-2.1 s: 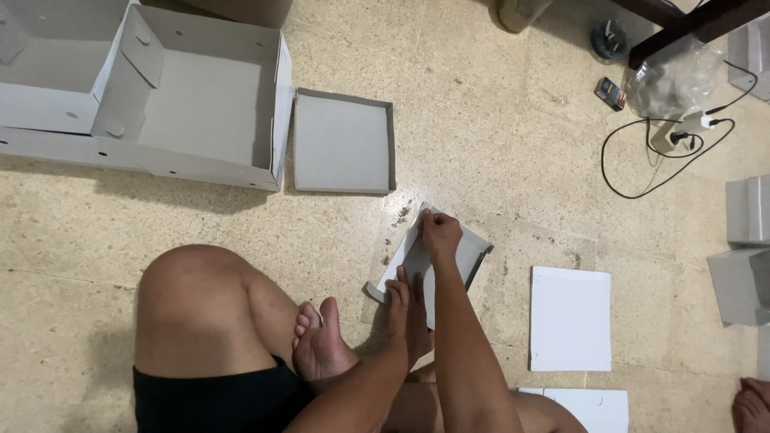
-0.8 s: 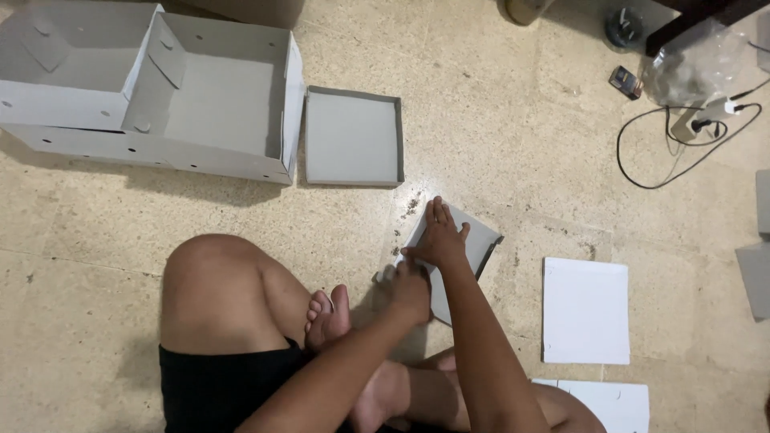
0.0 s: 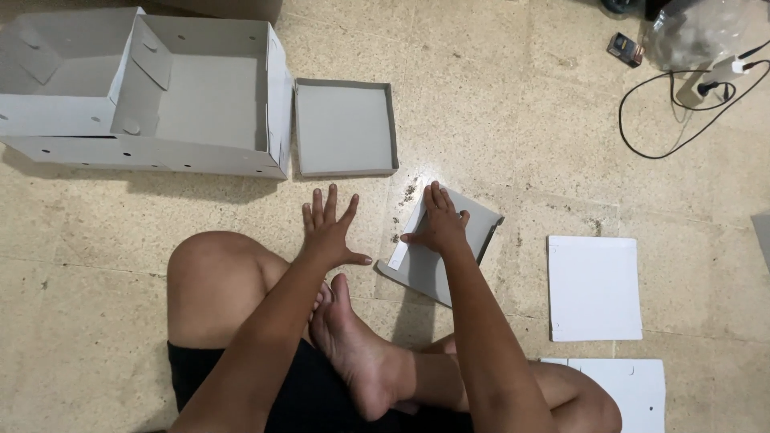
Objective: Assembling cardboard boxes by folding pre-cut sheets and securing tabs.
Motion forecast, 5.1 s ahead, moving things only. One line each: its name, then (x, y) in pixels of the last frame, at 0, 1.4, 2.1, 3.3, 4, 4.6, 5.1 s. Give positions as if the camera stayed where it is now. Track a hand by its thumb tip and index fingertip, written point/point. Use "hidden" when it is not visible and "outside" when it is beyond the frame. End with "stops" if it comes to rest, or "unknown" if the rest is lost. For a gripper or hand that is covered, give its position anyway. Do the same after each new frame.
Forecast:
small grey cardboard lid sheet with fold-up edges: (439, 244) (444, 248) (453, 238) (452, 252) stops
left hand: (373, 260)/(355, 197) (390, 276)/(404, 247) (418, 238)/(395, 227) (421, 229)/(411, 196) (412, 233)/(397, 225) (420, 260)/(409, 238) (457, 287)/(454, 278)
right hand: (400, 238)/(426, 188) (405, 237)/(428, 192) (477, 277)/(499, 281) (470, 302)/(474, 311) (472, 299)/(472, 304) (490, 291)/(490, 291) (484, 288)/(486, 287)

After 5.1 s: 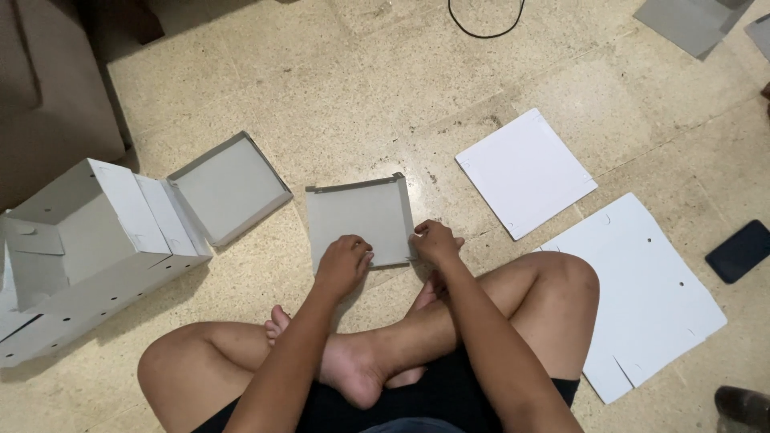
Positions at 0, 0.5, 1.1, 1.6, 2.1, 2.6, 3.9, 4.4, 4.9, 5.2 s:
left hand: (369, 256)/(369, 250) (392, 250)/(390, 184) (392, 259)/(389, 182) (390, 262)/(389, 182) (391, 261)/(392, 183) (394, 259)/(387, 183) (399, 249)/(385, 184) unknown
right hand: (410, 237)/(418, 234) (410, 234)/(417, 231) (408, 241)/(412, 231) (410, 250)/(406, 213) (404, 259)/(410, 219) (403, 263)/(404, 221) (402, 239)/(415, 237) (392, 182)/(407, 182) (390, 232)/(386, 213) (395, 232)/(394, 213)

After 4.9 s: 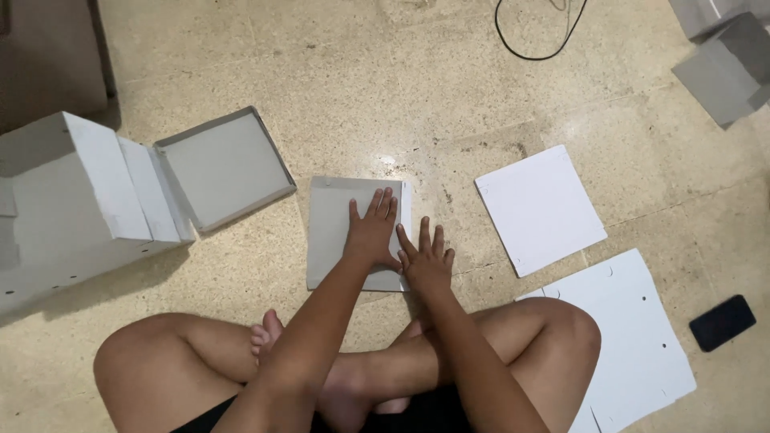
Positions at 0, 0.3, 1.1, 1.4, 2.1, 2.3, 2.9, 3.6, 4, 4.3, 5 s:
left hand: (400, 267)/(396, 201) (306, 258)/(294, 245) (311, 262)/(305, 248) (312, 286)/(304, 246) (354, 225)/(326, 197) (331, 208)/(327, 187) (320, 211)/(323, 199) (325, 257)/(321, 199) (309, 285)/(320, 203) (314, 259)/(329, 230) (322, 268)/(315, 270)
right hand: (401, 250)/(399, 226) (406, 251)/(407, 228) (400, 256)/(401, 231) (400, 255)/(401, 230) (402, 252)/(403, 227) (402, 250)/(403, 225) (401, 253)/(401, 228) (397, 253)/(399, 228) (398, 252)/(400, 227) (399, 254)/(399, 229) (408, 273)/(415, 254)

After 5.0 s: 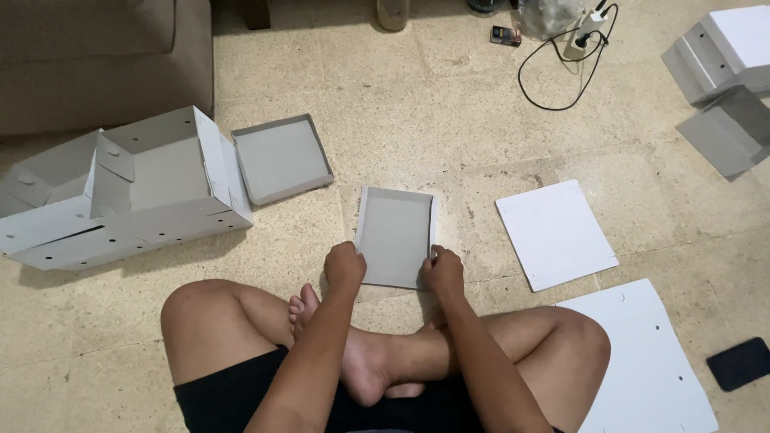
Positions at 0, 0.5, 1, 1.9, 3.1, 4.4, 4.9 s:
small grey cardboard lid sheet with fold-up edges: (395, 238) (389, 238) (396, 236) (396, 235) (350, 244) stops
left hand: (357, 253)/(351, 255) (346, 283)/(361, 267) (347, 274)/(361, 276) (343, 267)/(354, 272) (365, 288)/(366, 272) (400, 284)/(393, 281) (398, 278)/(394, 281)
right hand: (429, 262)/(435, 249) (435, 292)/(424, 274) (433, 294)/(423, 282) (443, 289)/(432, 287) (442, 281)/(444, 260) (411, 285)/(399, 277) (412, 279)/(403, 276)

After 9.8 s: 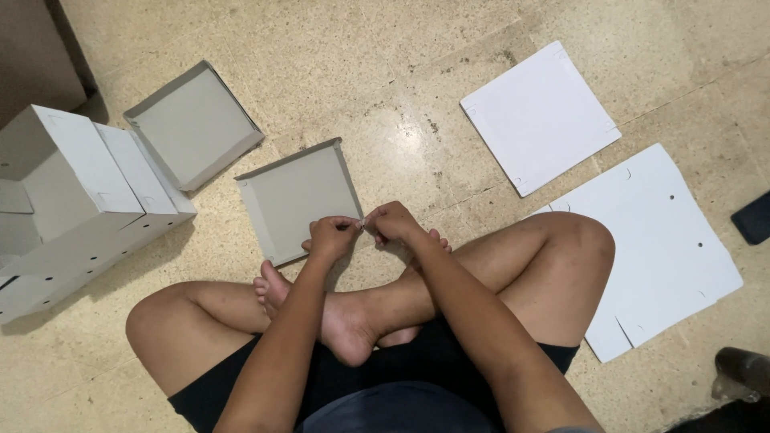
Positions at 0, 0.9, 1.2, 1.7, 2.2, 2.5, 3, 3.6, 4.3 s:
small grey cardboard lid sheet with fold-up edges: (300, 202) (309, 200) (316, 202) stops
left hand: (359, 226)/(359, 225) (346, 225)/(352, 215) (352, 229)/(355, 221) (357, 235)/(358, 229) (328, 188)/(332, 185) (340, 146)/(348, 137) (354, 137)/(359, 139) (348, 141)/(354, 140) (348, 140)/(353, 141)
right hand: (370, 228)/(369, 228) (365, 227)/(373, 234) (374, 225)/(384, 232) (375, 230)/(389, 232) (366, 162)/(374, 162) (362, 154)/(366, 156) (369, 152)/(367, 156) (366, 158)/(370, 162) (369, 162)/(373, 164)

